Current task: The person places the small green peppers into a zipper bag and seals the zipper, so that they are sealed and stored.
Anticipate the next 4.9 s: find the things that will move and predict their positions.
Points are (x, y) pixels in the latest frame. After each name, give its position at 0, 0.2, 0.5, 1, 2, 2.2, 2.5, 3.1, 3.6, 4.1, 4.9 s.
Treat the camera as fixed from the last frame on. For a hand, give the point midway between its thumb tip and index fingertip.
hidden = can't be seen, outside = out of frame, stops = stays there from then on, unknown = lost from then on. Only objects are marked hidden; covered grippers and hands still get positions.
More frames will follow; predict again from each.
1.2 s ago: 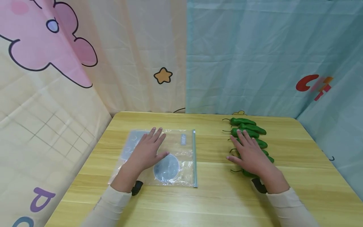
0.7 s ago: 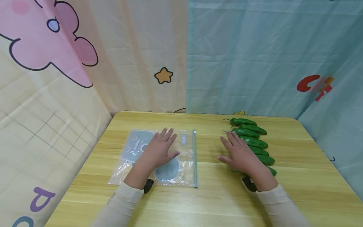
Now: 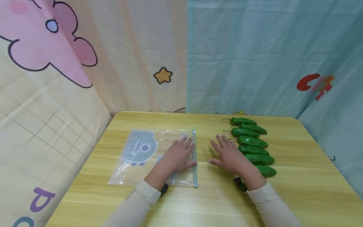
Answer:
clear printed zipper bag: (157, 157) (157, 157) (157, 157) (153, 157) (153, 157) (153, 157) (152, 156) (155, 152) (159, 148) stops

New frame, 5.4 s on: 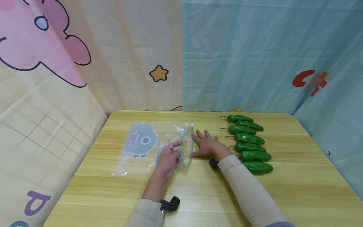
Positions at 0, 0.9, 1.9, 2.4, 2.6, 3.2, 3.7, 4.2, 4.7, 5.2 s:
small green pepper: (257, 168) (257, 168) (257, 168) (257, 168) (257, 168) (255, 169) (255, 169) (248, 164) (237, 160) (228, 156)

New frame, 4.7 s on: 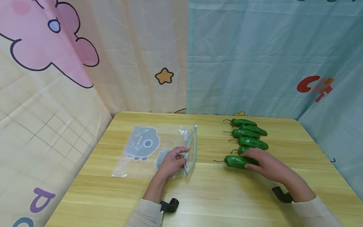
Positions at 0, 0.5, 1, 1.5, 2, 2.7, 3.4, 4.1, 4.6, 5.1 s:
small green pepper: (241, 162) (231, 158) (224, 155) (216, 156) (210, 156) (203, 162) (196, 163) (196, 164) (193, 165) (190, 166)
right hand: (242, 163) (233, 160) (224, 157) (217, 157) (210, 157) (202, 162) (195, 164) (197, 164) (193, 164) (190, 164)

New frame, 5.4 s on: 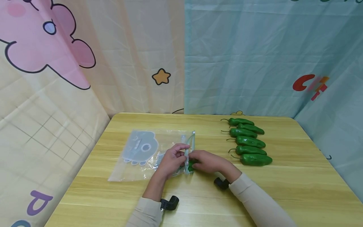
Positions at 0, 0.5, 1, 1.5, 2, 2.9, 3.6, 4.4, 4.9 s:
right hand: (188, 165) (189, 169) (189, 170) (189, 166) (206, 155) (248, 156) (256, 158) (255, 162) (252, 160)

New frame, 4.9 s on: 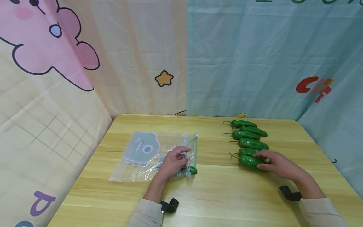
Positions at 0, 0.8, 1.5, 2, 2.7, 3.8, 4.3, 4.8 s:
small green pepper: (254, 162) (239, 160) (221, 157) (212, 157) (200, 160) (195, 161) stops
right hand: (254, 163) (238, 159) (220, 157) (210, 156) (197, 159) (190, 159) (198, 156) (203, 160)

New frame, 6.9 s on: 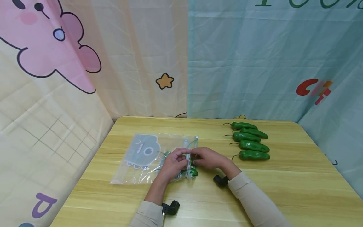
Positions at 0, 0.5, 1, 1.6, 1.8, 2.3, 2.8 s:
right hand: (190, 161) (204, 155) (223, 151) (245, 151) (250, 152) (256, 155) (255, 156)

